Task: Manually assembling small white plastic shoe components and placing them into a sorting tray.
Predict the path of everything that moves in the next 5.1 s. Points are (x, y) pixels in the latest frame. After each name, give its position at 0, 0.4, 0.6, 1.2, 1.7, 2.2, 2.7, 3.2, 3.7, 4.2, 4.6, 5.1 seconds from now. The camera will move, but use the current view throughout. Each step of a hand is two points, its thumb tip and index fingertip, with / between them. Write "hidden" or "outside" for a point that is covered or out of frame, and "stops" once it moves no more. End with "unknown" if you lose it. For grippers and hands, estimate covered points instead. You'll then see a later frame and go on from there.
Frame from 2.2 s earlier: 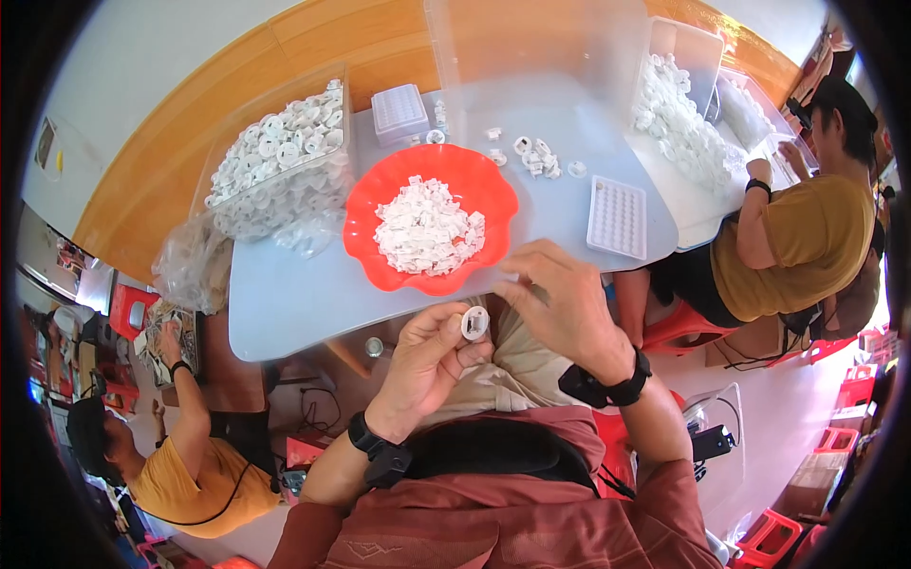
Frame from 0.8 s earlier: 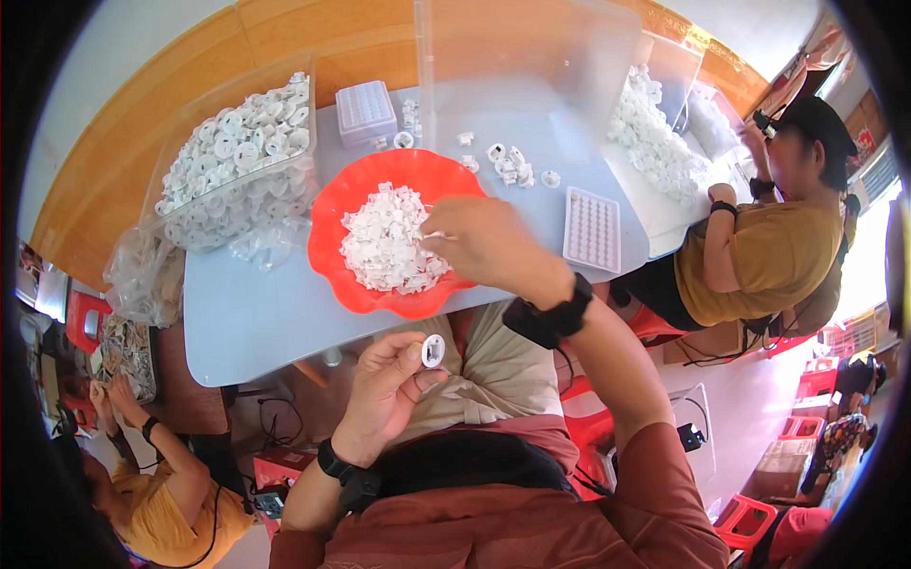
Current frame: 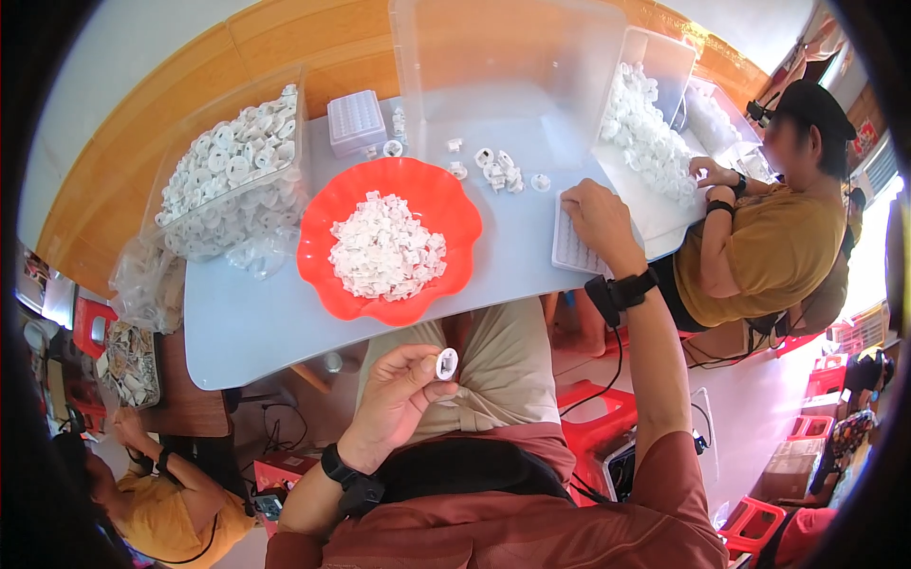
round white plastic housing: (447, 364) (448, 353) (456, 351) (464, 358) (473, 366) (478, 367) (480, 362) (484, 363) (486, 362) (477, 367) (467, 375) (448, 379)
empty translucent plastic tray: (572, 242) (572, 242) (572, 242) (572, 242) (572, 242) (572, 242) (572, 242) (586, 228) (599, 208) (578, 209) (525, 225) (371, 140)
left hand: (426, 363)/(437, 351) (427, 352)/(438, 342) (432, 350)/(445, 339) (443, 355)/(454, 342) (454, 360)/(465, 351) (459, 365)/(472, 354) (464, 366)/(473, 349) (468, 365)/(477, 350) (471, 365)/(477, 349) (462, 371)/(468, 355) (454, 380)/(462, 364) (438, 384)/(444, 370)
right hand: (569, 202)/(567, 200) (570, 235)/(564, 229) (529, 314)/(525, 303) (489, 364)/(480, 352) (492, 362)/(490, 358) (486, 371)/(493, 363) (508, 345)/(512, 336) (590, 273)/(585, 263) (615, 253)/(614, 244) (628, 242)/(628, 229) (576, 244)/(580, 218) (417, 148)/(415, 120)

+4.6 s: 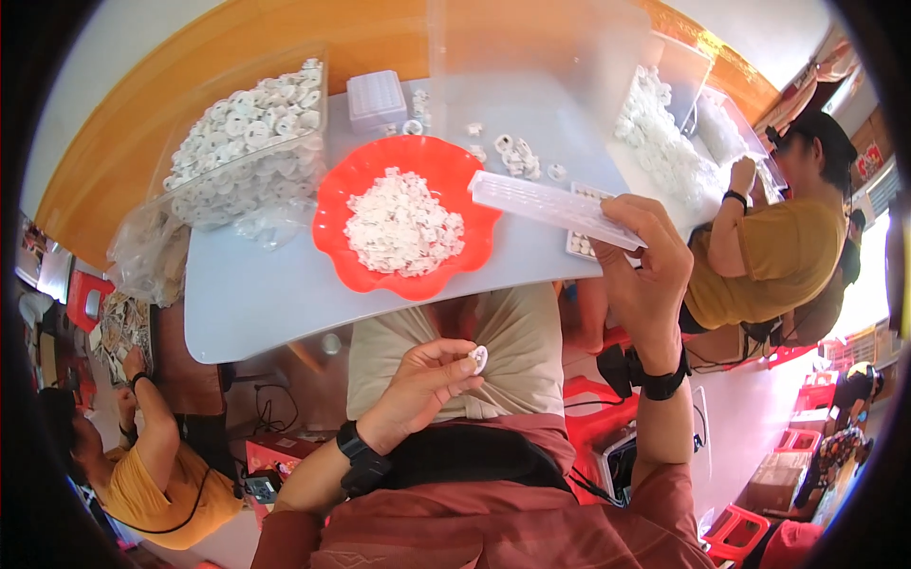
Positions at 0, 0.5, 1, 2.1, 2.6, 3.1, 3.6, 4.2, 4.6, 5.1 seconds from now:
round white plastic housing: (478, 358) (458, 362) (452, 359) (437, 358) (437, 357) (438, 359) (458, 359) (477, 361) (489, 350) (493, 337)
empty translucent plastic tray: (555, 208) (408, 113) (369, 83) (376, 96) stops
left hand: (465, 363)/(473, 348) (448, 367)/(454, 354) (443, 370)/(450, 354) (436, 371)/(440, 352) (434, 370)/(437, 353) (435, 373)/(439, 356) (450, 373)/(454, 356) (469, 375)/(472, 357) (480, 363)/(482, 345) (480, 349)/(483, 330)
right hand: (600, 231)/(607, 205) (452, 125)/(451, 97) (395, 77)/(396, 71) (398, 106)/(402, 106) (395, 117)/(399, 107) (406, 103)/(404, 82) (602, 222)/(601, 210) (599, 270)/(597, 256) (601, 263)/(598, 257) (576, 308)/(574, 298)

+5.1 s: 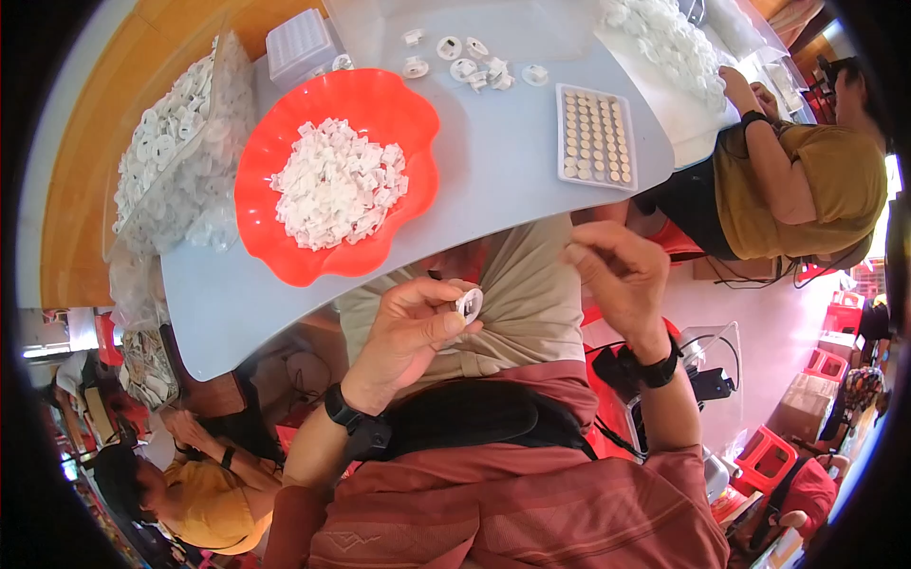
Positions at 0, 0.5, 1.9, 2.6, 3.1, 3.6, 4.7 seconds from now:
round white plastic housing: (470, 304) (479, 306) (492, 310) (499, 309) stops
small metal button cell: hidden (500, 297) (496, 313) (502, 314) (505, 314) (506, 315) hidden
left hand: (455, 322)/(456, 298) (459, 317)/(469, 294) (475, 316)/(487, 296) (486, 320)/(496, 299) (490, 321)/(502, 303) stops
right hand: (576, 252)/(574, 238) (511, 304)/(508, 290) (513, 324)/(511, 320) (514, 323)/(518, 314) (513, 316)/(514, 305) (515, 324)/(513, 306) (512, 329)/(509, 323)

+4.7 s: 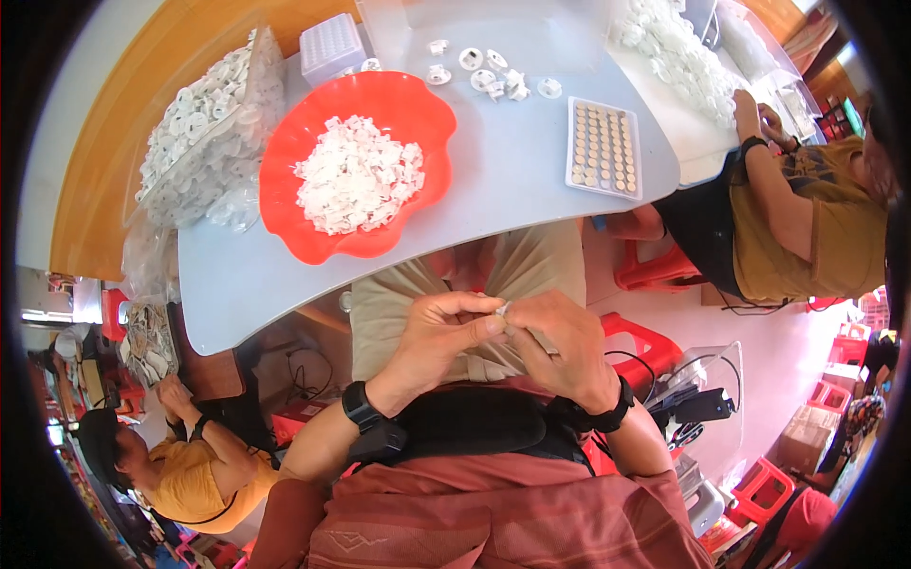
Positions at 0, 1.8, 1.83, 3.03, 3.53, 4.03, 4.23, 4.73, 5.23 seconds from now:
round white plastic housing: (503, 310) (454, 324) (454, 324) (451, 309) (451, 301) (459, 297) (447, 289) (448, 288) (450, 297)
small white plastic cover: hidden hidden hidden (452, 210) (471, 263) hidden hidden hidden hidden
left hand: (494, 321)/(503, 303) (443, 330)/(454, 313) (443, 330)/(455, 313) (435, 318)/(445, 296) (432, 306)/(442, 285) (437, 299)/(449, 282) (427, 292)/(438, 278) (429, 291)/(438, 275) (431, 298)/(439, 284)
right hand: (513, 325)/(510, 317) (401, 178)/(384, 179) (402, 179)/(384, 180) (456, 212)/(454, 204) (478, 262)/(470, 249) (495, 275)/(490, 267) (505, 291)/(499, 285) (489, 321)/(488, 320) (496, 311)/(489, 308)

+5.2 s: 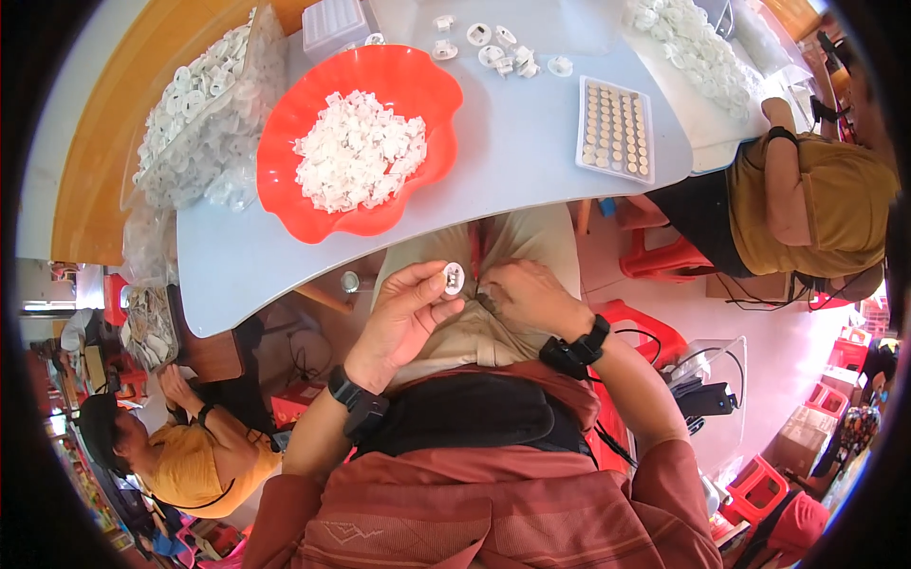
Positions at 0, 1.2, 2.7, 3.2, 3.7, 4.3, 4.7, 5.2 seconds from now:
round white plastic housing: (453, 279) (467, 288) (478, 298) (479, 302) (486, 307) (498, 310) (491, 313) (343, 206)
small white plastic cover: hidden (502, 296) (484, 302) (482, 309) (488, 314) (499, 314) hidden hidden
left hand: (433, 280)/(442, 265) (448, 290)/(457, 274) (459, 297)/(470, 282) (462, 300)/(474, 286) (469, 306)/(482, 293) (485, 312)/(500, 300) (477, 323)/(491, 302) (345, 235)/(344, 197)
right hand: (500, 295)/(494, 292) (506, 293)/(500, 286) (496, 302)/(493, 290) (495, 306)/(490, 294) (499, 307)/(498, 298) (503, 309)/(511, 305) (515, 319)/(513, 308) (520, 334)/(517, 323)

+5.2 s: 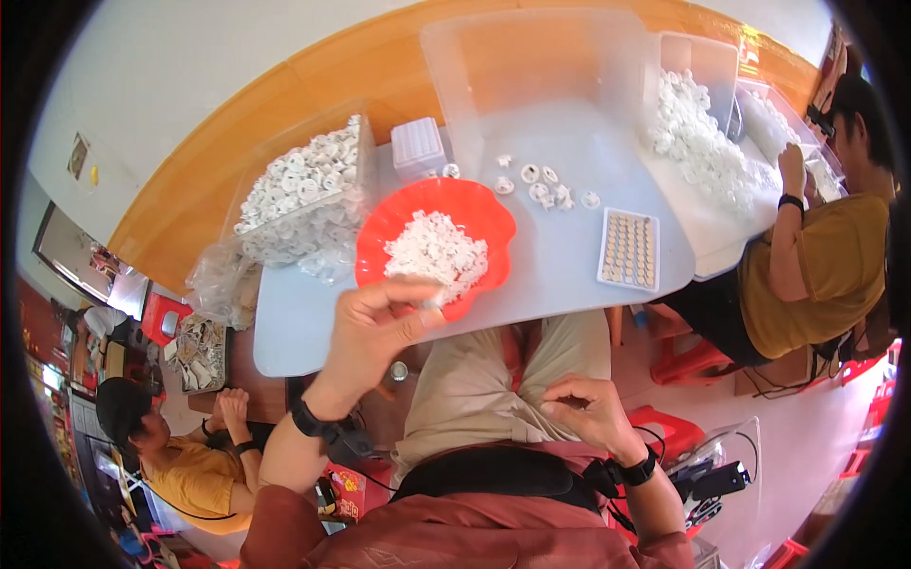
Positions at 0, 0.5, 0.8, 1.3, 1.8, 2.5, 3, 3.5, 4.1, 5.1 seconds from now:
round white plastic housing: (591, 199) (591, 199) (591, 199) (591, 199) (591, 199) (591, 199) (591, 199) (592, 206) (540, 275) (522, 346)
left hand: (432, 315)/(434, 290) (322, 199)/(316, 178) (356, 244)/(350, 226) (399, 286)/(395, 275) (429, 314)/(408, 313) (439, 326)/(413, 312) (439, 321)/(413, 312) (441, 325)/(413, 318) (464, 364)/(444, 343) (506, 344)/(514, 339)
right hand: (546, 410)/(545, 401) (537, 418)/(536, 410) (535, 416)/(533, 409) (530, 417)/(527, 410) (526, 393)/(523, 384) (604, 298)/(608, 287) (599, 234)/(601, 216) (602, 213)/(592, 202) (551, 281)/(546, 263) (538, 354)/(532, 335)

